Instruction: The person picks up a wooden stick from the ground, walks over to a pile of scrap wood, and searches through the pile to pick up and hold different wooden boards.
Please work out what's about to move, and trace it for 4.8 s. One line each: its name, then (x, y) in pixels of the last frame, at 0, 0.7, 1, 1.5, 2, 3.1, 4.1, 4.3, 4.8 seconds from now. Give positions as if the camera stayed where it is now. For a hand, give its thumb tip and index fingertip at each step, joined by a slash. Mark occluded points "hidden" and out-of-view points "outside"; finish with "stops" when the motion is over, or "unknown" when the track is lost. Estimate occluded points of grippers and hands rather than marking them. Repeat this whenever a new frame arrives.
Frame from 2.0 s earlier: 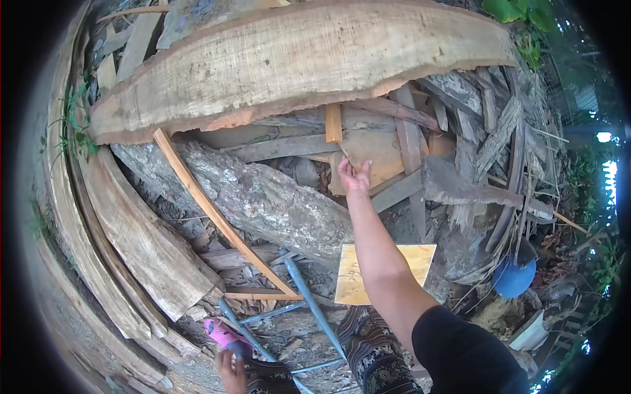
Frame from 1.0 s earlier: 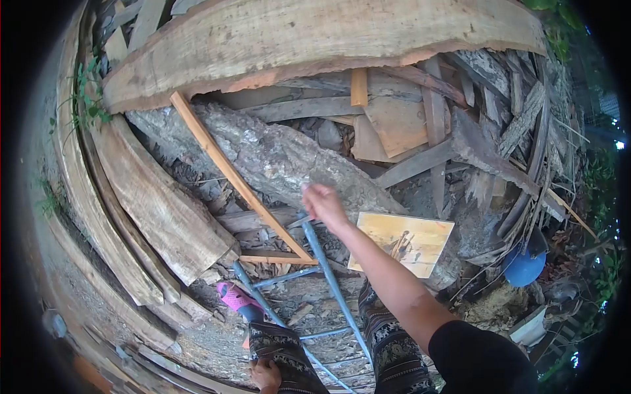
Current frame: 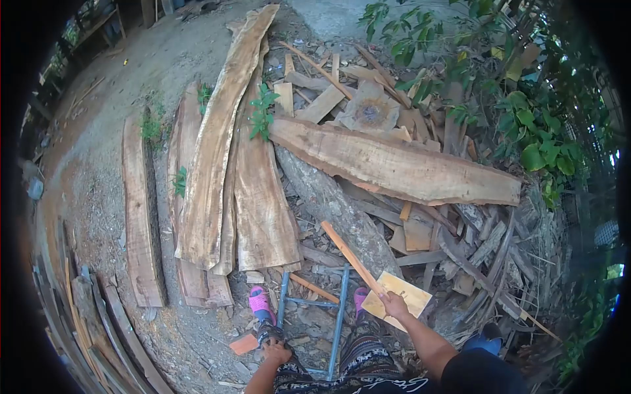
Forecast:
long orange wooden stick: (359, 266) (367, 292) (330, 293) (287, 256) (270, 166) (261, 52) (271, 75) (265, 79) (277, 77)
left hand: (290, 351)/(283, 343) (277, 348)/(273, 338) (225, 345)/(228, 343) (202, 302)/(206, 302) (181, 230)/(182, 228) (266, 60)/(266, 65) (275, 75)/(276, 77) (267, 80)/(268, 83) (277, 80)/(278, 84)
right hand: (382, 294)/(387, 299) (394, 318)/(395, 326) (361, 339)/(363, 348) (332, 326)/(335, 338) (298, 215)/(302, 227) (271, 62)/(271, 74) (322, 107)/(318, 113) (342, 110)/(335, 118) (355, 116)/(348, 121)

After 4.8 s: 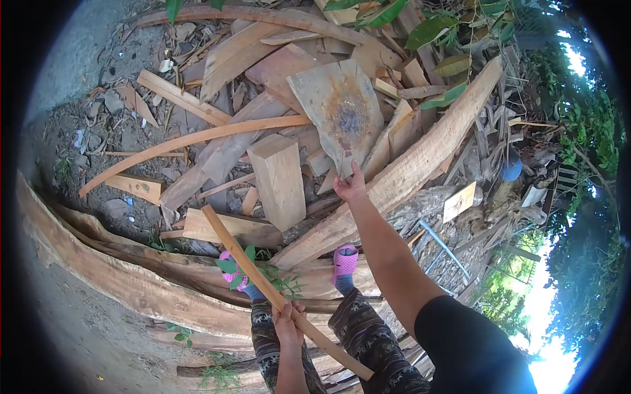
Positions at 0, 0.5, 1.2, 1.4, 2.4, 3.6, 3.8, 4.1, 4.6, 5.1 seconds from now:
long orange wooden stick: (278, 300) (286, 296) (283, 304) (287, 304) (292, 296) (279, 303) (275, 304) (279, 305) (294, 304) (297, 262)
gray square board with rusty stain: (340, 113) (351, 91) (280, 186) (299, 177) (355, 72) stops
flat brown board with angled ends: (327, 182) (327, 182) (327, 182) (330, 178) (340, 159) (370, 159) (363, 188) (386, 178) (384, 188) (384, 220)
left hand: (287, 302)/(282, 293) (294, 298)/(289, 290) (283, 300)/(277, 296) (286, 298)/(281, 294) (301, 302)/(296, 297) (285, 298)/(282, 292) (279, 298)/(277, 293) (285, 300)/(281, 293) (296, 299)/(292, 293) (312, 289)/(300, 286)
right hand: (354, 160)/(343, 166) (363, 138)/(350, 135) (309, 233)/(304, 230) (351, 209)/(343, 208) (318, 187)/(315, 185) (371, 216)/(372, 214) (386, 262)/(388, 264) (442, 212)/(442, 203) (414, 197)/(414, 199) (406, 264)/(404, 248)

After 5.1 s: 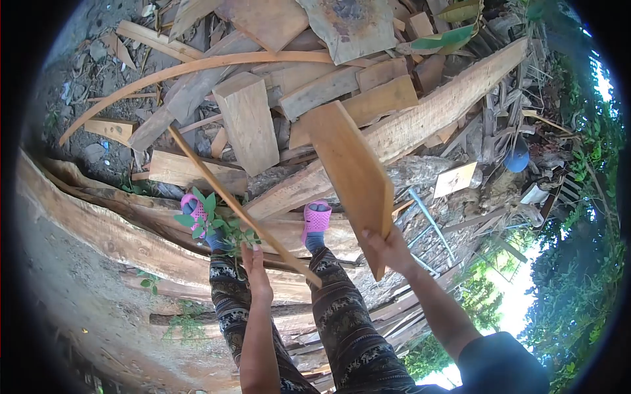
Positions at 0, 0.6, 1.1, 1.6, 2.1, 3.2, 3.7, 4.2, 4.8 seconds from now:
long orange wooden stick: (242, 212) (238, 180) (238, 180) (225, 195) (227, 184) (430, 288) (412, 292) (431, 279) (441, 267)
flat brown board with angled ends: (353, 177) (304, 226) (274, 238) (201, 240) (146, 244) (274, 369) (286, 367) (272, 371) (274, 374)
left hand: (255, 245)/(249, 239) (290, 245)/(300, 234) (259, 262)/(272, 250) (191, 255)/(199, 246) (136, 272)/(149, 253) (267, 393)/(265, 383) (282, 389)/(283, 381) (267, 393)/(269, 385) outside/(267, 393)
right hand: (367, 235)/(369, 215) (325, 291)/(317, 258) (306, 206)/(306, 196) (243, 202)/(249, 195) (240, 196)/(244, 190) (446, 307)/(442, 302) (437, 317)/(437, 311) (440, 317)/(445, 302) (457, 309)/(460, 293)

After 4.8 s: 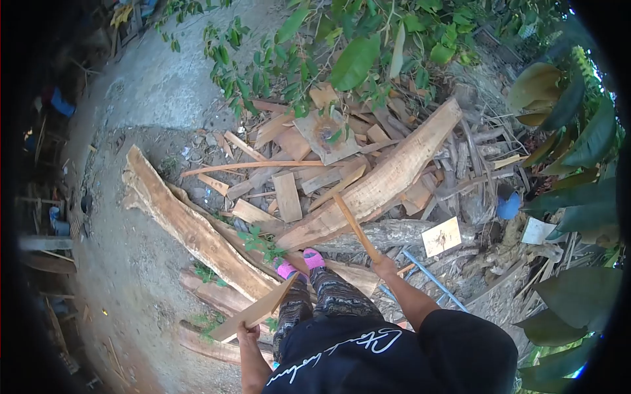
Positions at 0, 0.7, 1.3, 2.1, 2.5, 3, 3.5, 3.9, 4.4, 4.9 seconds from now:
long orange wooden stick: (373, 251) (378, 225) (380, 248) (352, 236) (362, 237) (328, 168) stops
flat brown board with angled ends: (256, 311) (252, 309) (277, 313) (262, 296) (259, 276) (241, 276) (325, 254) (427, 276) (408, 329) (344, 365)
left hand: (239, 317)/(244, 316) (234, 316)/(241, 315) (262, 320)/(266, 319) (247, 303)/(251, 302) (246, 278)/(250, 279) (227, 277)/(232, 277) (302, 242)/(308, 244) (421, 279)/(417, 274) (412, 294)/(408, 291) (388, 278)/(387, 276)
right hand: (373, 264)/(380, 259) (382, 235)/(388, 237) (383, 260)/(390, 257) (365, 257)/(372, 255) (359, 250)/(363, 249) (347, 260)/(347, 258) (392, 278)/(386, 279) (427, 304)/(418, 303) (401, 351)/(389, 353) (340, 373)/(323, 375)

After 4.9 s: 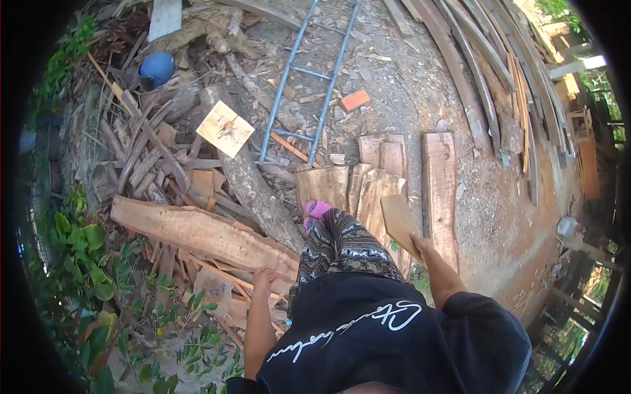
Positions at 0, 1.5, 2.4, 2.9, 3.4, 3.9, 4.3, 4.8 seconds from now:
flat brown board with angled ends: (401, 225) (267, 220) (301, 297) (337, 358) (351, 362) (349, 359) (321, 374) (329, 362)
left hand: (271, 268)/(270, 266) outside (329, 350)/(327, 346) (351, 365)/(344, 357) (361, 364)/(358, 361) (359, 362)/(355, 360) (328, 378)/(326, 374) (331, 368)/(335, 363)
right hand: (411, 232)/(420, 243) (275, 200)/(282, 189) (285, 295)/(285, 284) (326, 356)/(322, 346) (318, 384)/(315, 380) (292, 353)/(290, 350) (285, 344)/(284, 342) (296, 335)/(295, 333)

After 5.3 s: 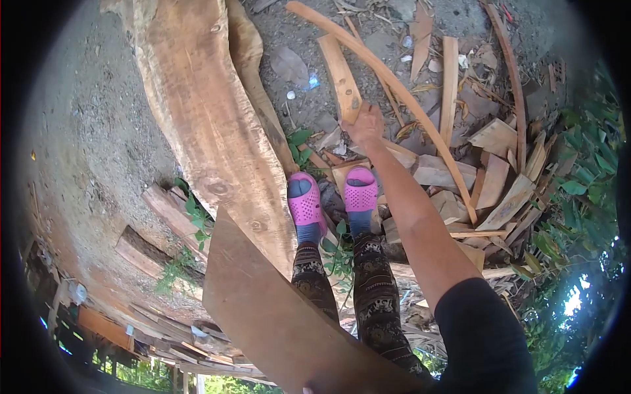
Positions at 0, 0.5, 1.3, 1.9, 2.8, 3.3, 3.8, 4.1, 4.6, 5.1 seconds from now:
flat brown board with angled ends: (286, 320) (279, 322) (331, 384) outside hidden hidden hidden hidden hidden hidden
tapered pale yellow wood block: (342, 81) (335, 95) hidden hidden hidden hidden hidden hidden hidden hidden
left hand: (300, 345)/(294, 334) (305, 364)/(297, 348) outside/(312, 383) outside unknown
right hand: (345, 124)/(363, 108) (343, 119)/(343, 118) unknown

